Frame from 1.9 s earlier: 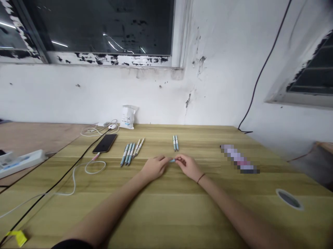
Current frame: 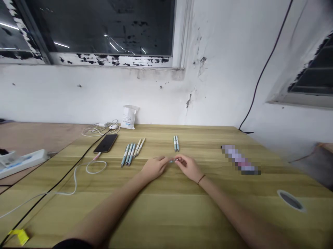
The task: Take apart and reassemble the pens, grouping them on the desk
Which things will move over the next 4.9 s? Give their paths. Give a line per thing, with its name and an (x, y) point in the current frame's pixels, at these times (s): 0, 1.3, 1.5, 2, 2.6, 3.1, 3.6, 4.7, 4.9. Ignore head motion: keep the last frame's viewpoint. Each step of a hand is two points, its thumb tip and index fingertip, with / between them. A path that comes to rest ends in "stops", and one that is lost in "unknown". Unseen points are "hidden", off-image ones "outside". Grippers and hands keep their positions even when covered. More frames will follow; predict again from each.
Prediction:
right hand: (176, 161)/(174, 160) (181, 157)/(180, 155) (180, 157)/(179, 156) (173, 164)/(173, 163) (174, 162)/(172, 161) (178, 158)/(176, 158) stops

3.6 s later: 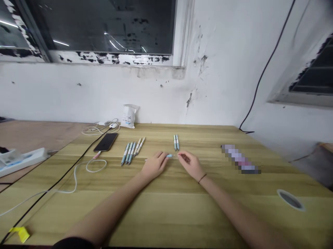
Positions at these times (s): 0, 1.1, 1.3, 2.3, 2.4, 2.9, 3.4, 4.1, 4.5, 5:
right hand: (179, 156)/(178, 157) (179, 156)/(178, 155) (178, 157)/(178, 156) (175, 161)/(174, 160) (176, 160)/(175, 163) (176, 160)/(175, 162) (175, 161)/(175, 162) (174, 162)/(175, 162) (174, 162)/(175, 164) (176, 160)/(176, 165)

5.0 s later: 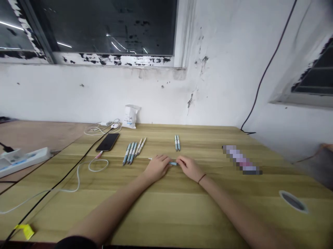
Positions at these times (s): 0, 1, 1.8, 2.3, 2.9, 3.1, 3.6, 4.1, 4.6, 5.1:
blue and white pen: (167, 163) (168, 158) (190, 145) (183, 143) stops
cream and white pen: (142, 146) (142, 146) (142, 146) (142, 146) (142, 146) (142, 146) (142, 146) (148, 145) (163, 148) (168, 155)
left hand: (171, 165)/(171, 163) (167, 159)/(166, 158) (165, 160)/(168, 159) (166, 160)/(169, 160) (166, 160)/(169, 159) (166, 161)/(169, 160) (165, 160)/(168, 159) (153, 152)/(151, 147) (162, 151)/(162, 148) (169, 155)/(162, 139)
right hand: (177, 160)/(177, 165) (180, 158)/(183, 166) (193, 151)/(194, 154) (186, 150)/(187, 153) (180, 159)/(181, 162) (180, 161)/(180, 162) (181, 160)/(180, 162) (181, 161)/(180, 162) (179, 162)/(177, 161) (176, 163)/(175, 167)

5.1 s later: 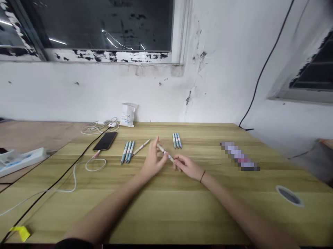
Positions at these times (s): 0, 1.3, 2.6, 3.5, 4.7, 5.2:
left hand: (167, 154)/(159, 137) (171, 162)/(171, 158) (167, 162)/(173, 157) (169, 160)/(170, 155) (169, 161)/(173, 156) (168, 160)/(172, 156)
right hand: (174, 161)/(174, 164) (176, 161)/(174, 160) (176, 159)/(174, 160) (179, 157)/(178, 156) (179, 156)/(179, 162) (178, 158)/(178, 158)

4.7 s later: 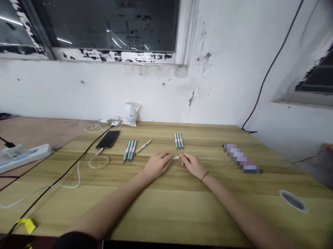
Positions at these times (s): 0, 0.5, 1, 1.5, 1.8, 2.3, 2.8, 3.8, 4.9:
cream and white pen: (170, 158) (169, 157) (169, 159) (168, 159) (169, 158) (171, 156) (198, 144) (184, 141) (184, 141)
cream and white pen: (144, 147) (144, 147) (144, 147) (144, 147) (144, 147) (144, 147) (145, 146) (147, 145) (169, 153)
left hand: (171, 161)/(174, 156) (170, 160)/(174, 156) (171, 161)/(175, 157) (170, 160)/(174, 157) (168, 157)/(170, 155) (167, 156)/(168, 155) (152, 148)/(152, 141) (150, 148)/(151, 144) (168, 155)/(169, 149)
right hand: (180, 156)/(181, 162) (180, 158)/(179, 158) (179, 158)/(180, 162) (179, 159)/(179, 162) (181, 158)/(181, 159) (183, 157)/(183, 161) (200, 146)/(200, 151) (187, 148)/(187, 149) (178, 159)/(176, 160)

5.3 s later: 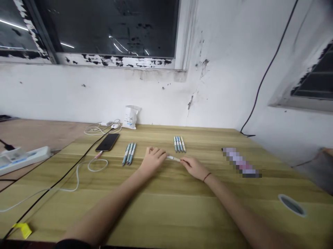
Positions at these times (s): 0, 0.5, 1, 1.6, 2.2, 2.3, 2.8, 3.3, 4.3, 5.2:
left hand: (164, 157)/(168, 155) (166, 160)/(166, 159) (168, 164)/(171, 161) (168, 164)/(171, 160) (170, 163)/(169, 163) (170, 163)/(169, 163) (170, 165)/(171, 163) (171, 165)/(172, 162) (171, 167)/(175, 161) (170, 166)/(174, 161)

